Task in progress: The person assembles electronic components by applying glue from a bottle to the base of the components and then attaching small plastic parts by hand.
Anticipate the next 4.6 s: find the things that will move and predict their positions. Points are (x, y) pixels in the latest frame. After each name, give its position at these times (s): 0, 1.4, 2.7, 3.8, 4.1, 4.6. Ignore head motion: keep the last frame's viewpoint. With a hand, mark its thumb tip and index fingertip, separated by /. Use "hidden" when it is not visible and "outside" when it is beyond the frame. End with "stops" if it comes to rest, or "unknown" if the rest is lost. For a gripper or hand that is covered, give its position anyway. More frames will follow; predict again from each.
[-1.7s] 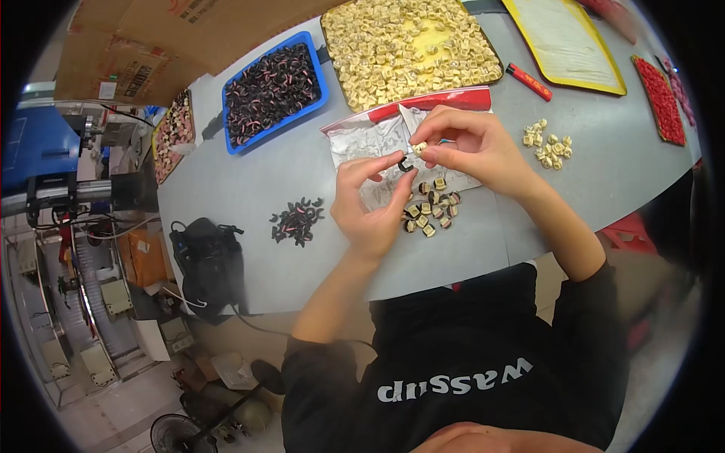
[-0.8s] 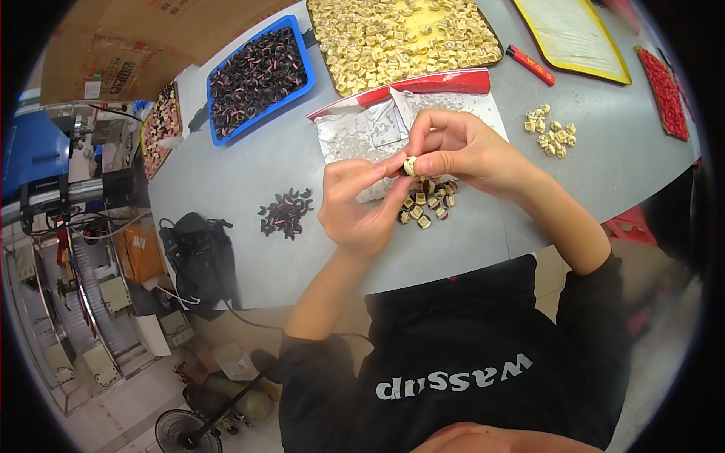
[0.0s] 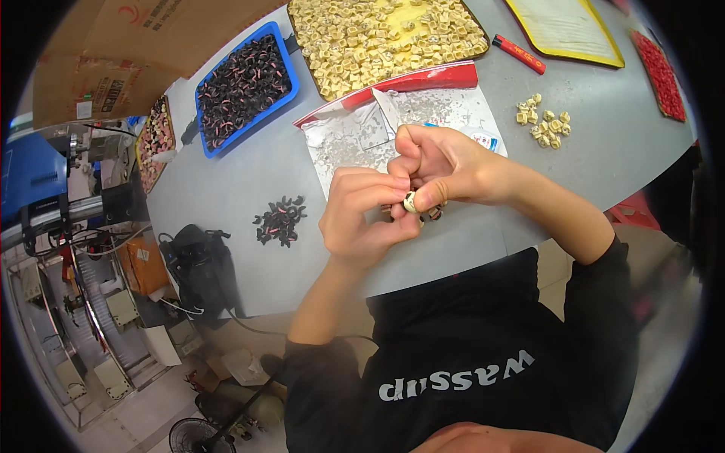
black curved plastic piece: (406, 203) (404, 193) (399, 182) (405, 222) (406, 230) (407, 238)
cream plastic figure head: (411, 202) (413, 191) (403, 173) (413, 216) (413, 223) (413, 231)
left hand: (418, 202)/(401, 189) (402, 201)/(410, 180) (405, 188)/(382, 170) (423, 221)/(398, 210) (427, 231)/(399, 216) (434, 236)/(395, 226)
right hand: (416, 206)/(418, 159) (413, 203)/(406, 178) (412, 180)/(398, 167) (418, 230)/(404, 207) (422, 237)/(412, 215) (429, 248)/(418, 218)

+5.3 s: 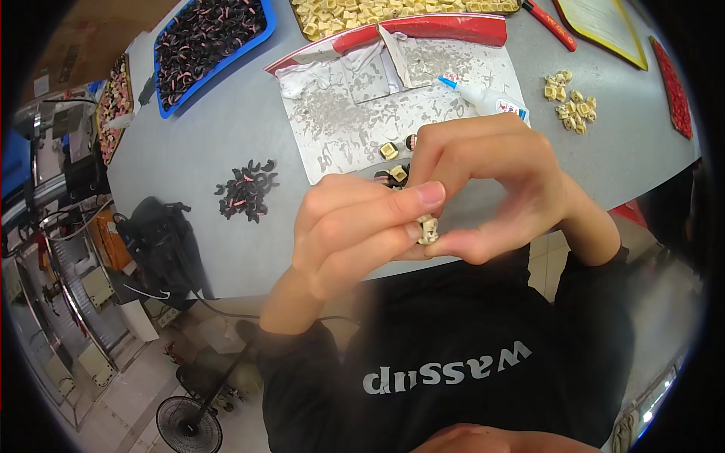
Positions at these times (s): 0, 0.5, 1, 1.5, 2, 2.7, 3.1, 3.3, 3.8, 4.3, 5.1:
black curved plastic piece: hidden hidden hidden hidden hidden hidden hidden hidden hidden (263, 147) (365, 159)
left hand: (436, 224)/(414, 225) (448, 232)/(409, 220) (450, 234)/(404, 224) (438, 225)/(409, 234) (438, 226)/(419, 235) (403, 163)/(420, 142) (361, 127)/(369, 111) (224, 132)/(231, 116) (280, 165)/(272, 150) (265, 156)/(258, 143) (357, 169)/(356, 149)
right hand: (441, 246)/(440, 213) (439, 245)/(436, 211) (432, 237)/(438, 211) (436, 237)/(427, 213) (441, 239)/(430, 218) (619, 404)/(613, 390) (593, 452)/(591, 445) outside outside outside unknown

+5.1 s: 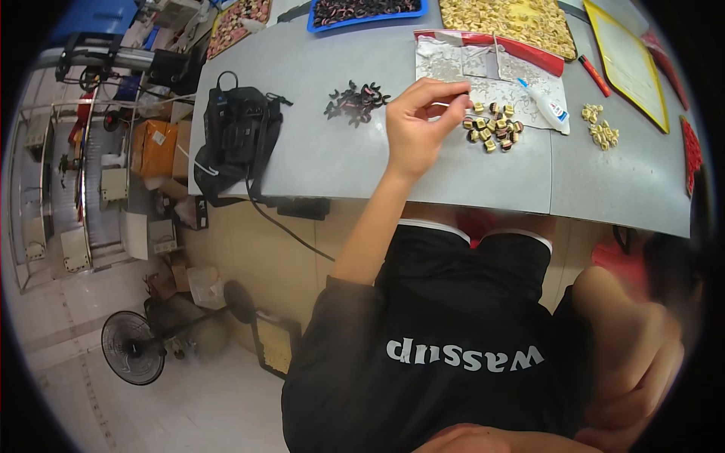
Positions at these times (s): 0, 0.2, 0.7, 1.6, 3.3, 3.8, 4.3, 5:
white glue bottle with blue nozzle: (548, 108) (548, 108) (548, 108) (563, 32) (534, 65) (535, 64) (534, 65) (530, 75)
black curved plastic piece: (468, 94) (474, 94) (476, 65) (486, 103) (501, 127) hidden hidden (502, 127)
left hand: (461, 100)/(465, 85) (466, 103)/(473, 86) (467, 72)/(475, 60) (485, 111)/(484, 94) (502, 142)/(485, 114) unknown
right hand: (624, 434)/(619, 422) (609, 447)/(603, 437) (629, 129)/(624, 106) (570, 37)/(560, 25) (541, 53)/(520, 61) (539, 55)/(519, 66) (538, 57)/(517, 62) (527, 63)/(522, 74)

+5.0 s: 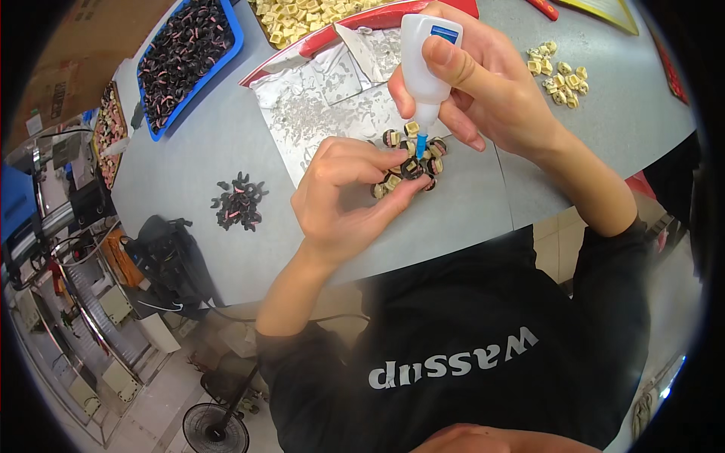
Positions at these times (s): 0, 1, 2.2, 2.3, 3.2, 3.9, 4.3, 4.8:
white glue bottle with blue nozzle: (428, 68) (442, 60) (505, 87) (482, 86) (470, 92) stops
black curved plastic piece: (412, 169) (414, 168) (400, 150) (397, 148) (366, 132) (368, 137) (374, 161) (389, 179)
cream plastic figure head: hidden hidden hidden hidden (488, 2) (378, 133) (382, 159) (396, 176)
left hand: (423, 180)/(377, 173) (427, 181)/(381, 170) (407, 161)/(365, 152) (405, 162)/(364, 153) (376, 142)/(338, 139) (377, 144)/(337, 148) (383, 161)/(348, 167) (399, 176)/(367, 189)
right hand: (417, 42)/(417, 57) (441, 30)/(431, 40) (495, 94)/(507, 66) (482, 106)/(487, 77) (492, 22)/(484, 0) (392, 140)/(391, 117) (392, 174)/(386, 140) (400, 205)/(378, 181)

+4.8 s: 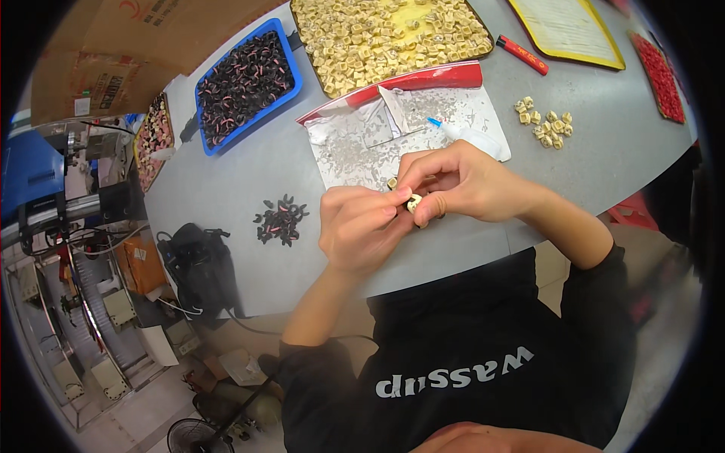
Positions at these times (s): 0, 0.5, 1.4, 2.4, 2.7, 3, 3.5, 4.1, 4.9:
black curved plastic piece: (409, 205) (420, 228) hidden (400, 235) (416, 240) (417, 234) (419, 236) hidden hidden
cream plastic figure head: (415, 203) (425, 227) (433, 268) (405, 226) (423, 238) (424, 231) (428, 237) (430, 163) (412, 149)
left hand: (416, 205)/(394, 208) (430, 233)/(417, 220) (429, 270)/(428, 264) (417, 235)/(398, 209) (426, 252)/(414, 214) (415, 247)/(418, 208) (418, 257)/(426, 211) (307, 156)/(311, 144) (290, 220)/(281, 213)
right hand: (417, 224)/(401, 206) (432, 256)/(417, 234) (444, 294)/(432, 267) (433, 252)/(426, 207) (429, 242)/(408, 219) (428, 238)/(413, 211) (433, 231)/(418, 217) (443, 192)/(416, 181) (476, 148)/(478, 117)

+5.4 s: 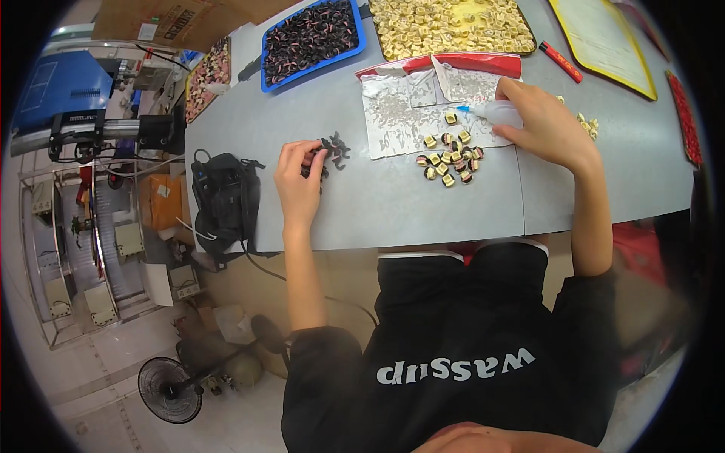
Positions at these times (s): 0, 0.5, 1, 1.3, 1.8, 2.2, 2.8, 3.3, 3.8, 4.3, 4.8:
white glue bottle with blue nozzle: (497, 113) (496, 112) (496, 111) (497, 111) (517, 90) (514, 67) (505, 62) (501, 65) stops
handful of black curved plastic pieces: hidden (336, 136) (305, 136) (311, 124) (377, 132) (413, 131) (427, 136) (426, 138) (397, 121) (373, 108) (380, 122)
left hand: (324, 154)/(319, 148) (346, 140)/(332, 136) (294, 114)/(305, 129) (297, 113)/(302, 110) (373, 101)/(401, 87) (416, 102)/(442, 105) (433, 117)/(457, 100) (431, 111)/(453, 109) (433, 118)/(450, 117) (395, 94)/(397, 89) (369, 109)/(367, 97)
right hand: (504, 127)/(508, 98) (501, 126)/(504, 97) (501, 126)/(504, 98) (502, 125)/(505, 97) (518, 104)/(522, 84) (513, 82)/(515, 62) (503, 81)/(504, 57) (502, 85)/(502, 57) (498, 89)/(498, 61) (494, 89)/(499, 63) (496, 88)/(504, 61)

